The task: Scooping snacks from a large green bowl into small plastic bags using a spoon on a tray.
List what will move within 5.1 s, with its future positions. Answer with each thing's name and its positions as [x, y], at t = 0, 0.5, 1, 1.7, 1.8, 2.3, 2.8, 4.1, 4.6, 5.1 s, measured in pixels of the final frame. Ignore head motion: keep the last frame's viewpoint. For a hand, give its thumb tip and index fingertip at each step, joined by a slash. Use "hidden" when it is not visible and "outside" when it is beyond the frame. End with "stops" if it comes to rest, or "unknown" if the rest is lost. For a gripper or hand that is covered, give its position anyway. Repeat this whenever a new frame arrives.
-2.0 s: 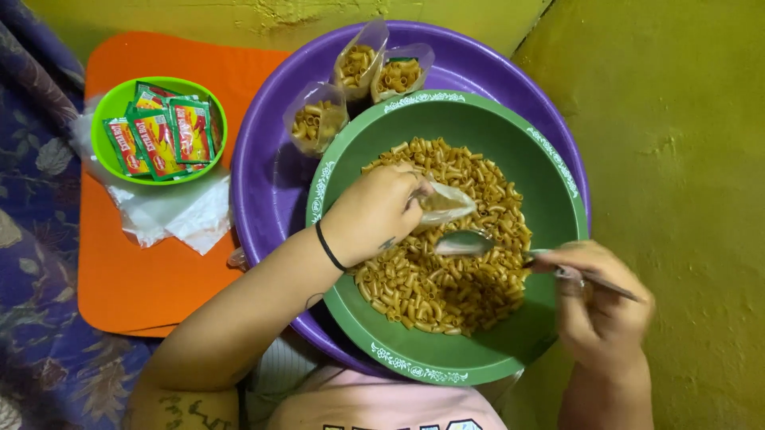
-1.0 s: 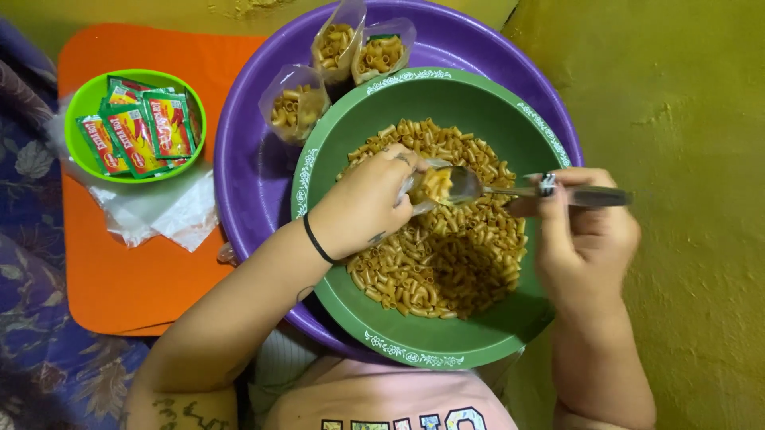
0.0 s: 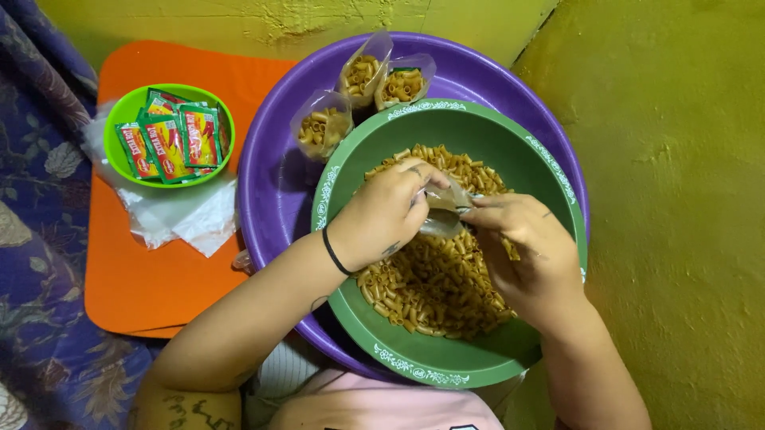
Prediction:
metal spoon: [464, 215] [463, 215] [468, 211] [504, 209] [515, 205] [531, 188] [470, 218] [493, 259] [487, 277] [481, 266]
left hand: [415, 194]/[441, 189] [428, 203]/[458, 187] [430, 204]/[457, 186] [442, 227]/[445, 179] [454, 225]/[422, 161] [404, 179]/[440, 191] [410, 186]/[436, 194] [416, 203]/[446, 201] [412, 202]/[452, 198] [416, 202]/[448, 203]
right hand: [477, 216]/[463, 213] [474, 219]/[457, 216] [487, 209]/[475, 212] [499, 213]/[493, 205] [512, 208]/[509, 201] [521, 184]/[523, 184] [483, 213]/[470, 228] [491, 257]/[486, 261] [471, 264]/[467, 261] [461, 255]/[463, 251]

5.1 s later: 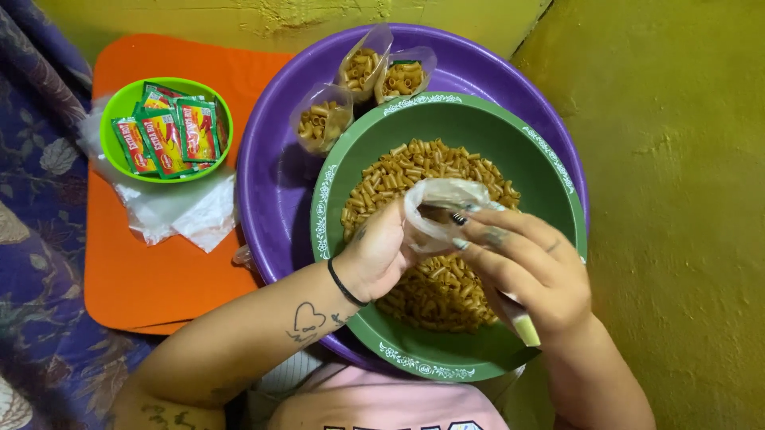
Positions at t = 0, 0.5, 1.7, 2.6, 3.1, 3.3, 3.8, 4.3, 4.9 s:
metal spoon: [484, 263] [490, 250] [526, 208] [488, 273] [479, 276] [485, 280] [518, 287] [498, 267] [512, 281]
small clear plastic bag: [442, 214] [443, 216] [419, 191] [437, 207] [437, 208] [432, 209] [439, 198] [444, 206] [447, 204]
left hand: [417, 196]/[450, 198] [422, 206]/[452, 198] [385, 188]/[416, 172] [411, 194]/[434, 186] [409, 202]/[437, 197] [392, 188]/[423, 182] [403, 188]/[438, 186] [411, 195]/[446, 192] [421, 203]/[460, 207]
right hand: [464, 251]/[466, 247] [493, 261]/[485, 260] [535, 203]/[542, 190] [472, 256]/[479, 265] [459, 262]/[469, 269] [470, 272]/[474, 281] [494, 250]/[504, 268] [482, 250]/[488, 260] [497, 244]/[502, 259]

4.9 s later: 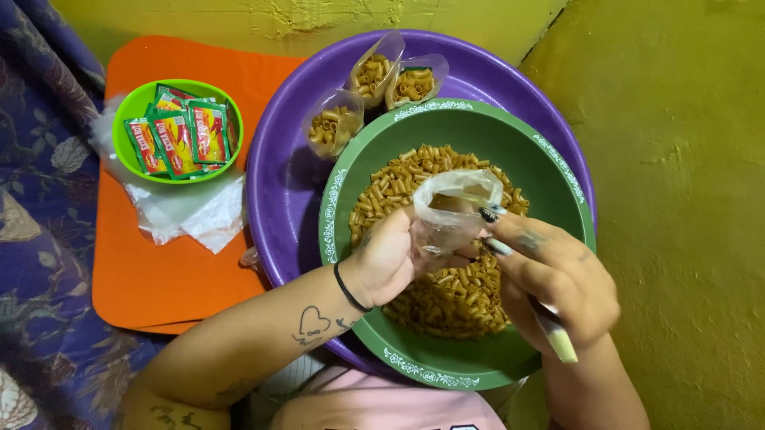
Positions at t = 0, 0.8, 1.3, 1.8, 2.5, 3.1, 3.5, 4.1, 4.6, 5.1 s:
metal spoon: [520, 287] [616, 211] [498, 228] [583, 183] [480, 226] [560, 194] [535, 210] [502, 289] [503, 284] [508, 280]
small clear plastic bag: [454, 209] [442, 204] [434, 201] [428, 191] [437, 199] [434, 194] [450, 210] [441, 209] [442, 210] [446, 213]
left hand: [428, 207]/[467, 212] [411, 203]/[442, 199] [409, 195]/[433, 197] [399, 186]/[431, 174] [405, 196]/[436, 192] [401, 186]/[435, 177] [416, 197]/[448, 194] [415, 196]/[449, 191] [421, 199]/[453, 194] [423, 204]/[457, 202]
right hand: [505, 249]/[510, 265] [624, 246]/[688, 252] [501, 229]/[505, 219] [593, 177]/[623, 161] [486, 231]/[488, 216] [569, 187]/[589, 169] [533, 216]/[585, 220] [482, 264]/[492, 277] [482, 260]/[493, 272] [489, 260]/[496, 270]

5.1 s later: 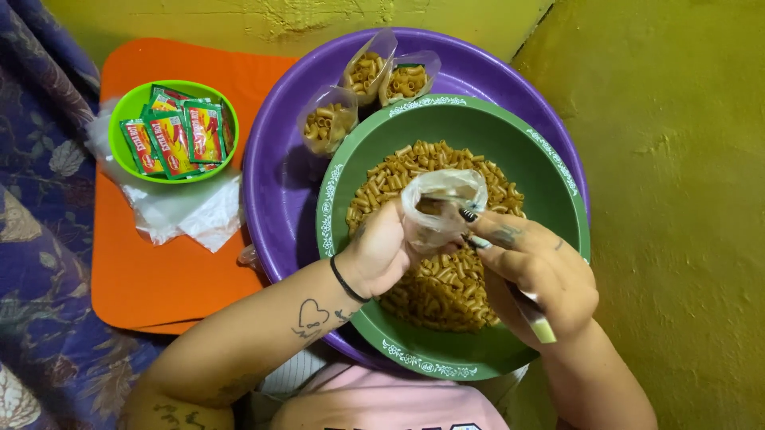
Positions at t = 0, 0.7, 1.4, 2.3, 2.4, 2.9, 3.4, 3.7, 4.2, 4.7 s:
metal spoon: [502, 272] [500, 273] [519, 200] [467, 232] [464, 235] [542, 197] [524, 266] [435, 293] [476, 299] [521, 279]
small clear plastic bag: [440, 208] [440, 203] [420, 194] [419, 187] [419, 187] [420, 187] [428, 193] [431, 198] [424, 195] [421, 190]
left hand: [416, 200]/[450, 197] [406, 191]/[440, 194] [392, 184]/[420, 186] [392, 184]/[419, 182] [391, 185]/[419, 183] [389, 184]/[419, 176] [397, 188]/[429, 178] [401, 189]/[432, 184] [397, 183]/[425, 182] [393, 186]/[423, 174]
right hand: [482, 253]/[489, 263] [484, 265]/[484, 269] [525, 206]/[530, 196] [466, 236]/[471, 226] [467, 237]/[470, 226] [549, 189]/[559, 178] [526, 300]/[541, 285] [442, 327]/[434, 303] [493, 302]/[485, 299] [538, 288]/[527, 277]

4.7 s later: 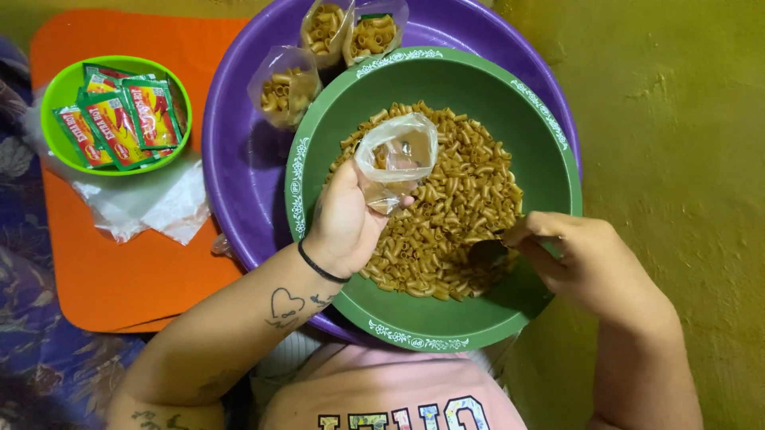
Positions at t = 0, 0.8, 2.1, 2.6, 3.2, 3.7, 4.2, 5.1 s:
metal spoon: [508, 245] [511, 172] [485, 155] [524, 145] [438, 225] [445, 254] [463, 259] [453, 273]
small clear plastic bag: [396, 160] [398, 164] [401, 164] [387, 157] [397, 184] [399, 181] stops
left hand: [365, 159]/[397, 142] [363, 162]/[398, 145] [364, 150]/[400, 150] [356, 150]/[386, 137] [355, 151]/[397, 146] [372, 158]/[406, 157] [376, 159]/[409, 159] [373, 164]/[407, 149]
right hand: [526, 253]/[514, 242] [513, 181]/[512, 169] [489, 152]/[496, 146] [537, 138]/[564, 114] [439, 232]/[434, 241] [430, 252]/[437, 249] [435, 241]/[447, 249] [432, 271]/[437, 258]

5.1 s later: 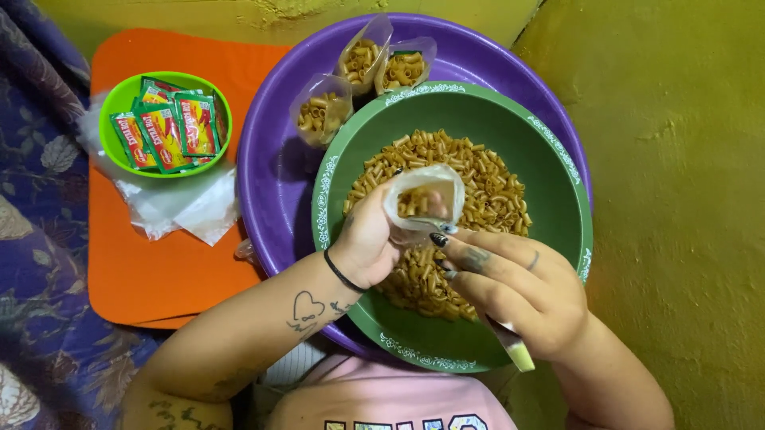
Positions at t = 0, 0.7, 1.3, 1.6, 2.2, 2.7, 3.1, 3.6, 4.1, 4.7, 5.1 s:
metal spoon: [472, 293] [467, 282] [470, 276] [477, 290] [493, 278] [496, 298] [498, 293] [509, 312] [485, 314] [496, 293] [486, 276]
left hand: [396, 185]/[429, 174] [400, 179]/[437, 184] [410, 182]/[437, 193] [395, 178]/[429, 179] [415, 191]/[454, 188] [402, 180]/[444, 185] [394, 180]/[429, 186] [398, 182]/[433, 187] [398, 181]/[426, 181] [398, 188]/[428, 186] [413, 189]/[446, 189]
right hand: [452, 289]/[457, 277] [454, 276]/[458, 265] [454, 260]/[456, 259] [457, 274]/[463, 270] [471, 248]/[474, 254] [466, 263]/[475, 269] [475, 272]/[481, 282] [481, 314]/[482, 303] [458, 294]/[461, 289] [467, 265]/[475, 276] [460, 263]/[469, 262]

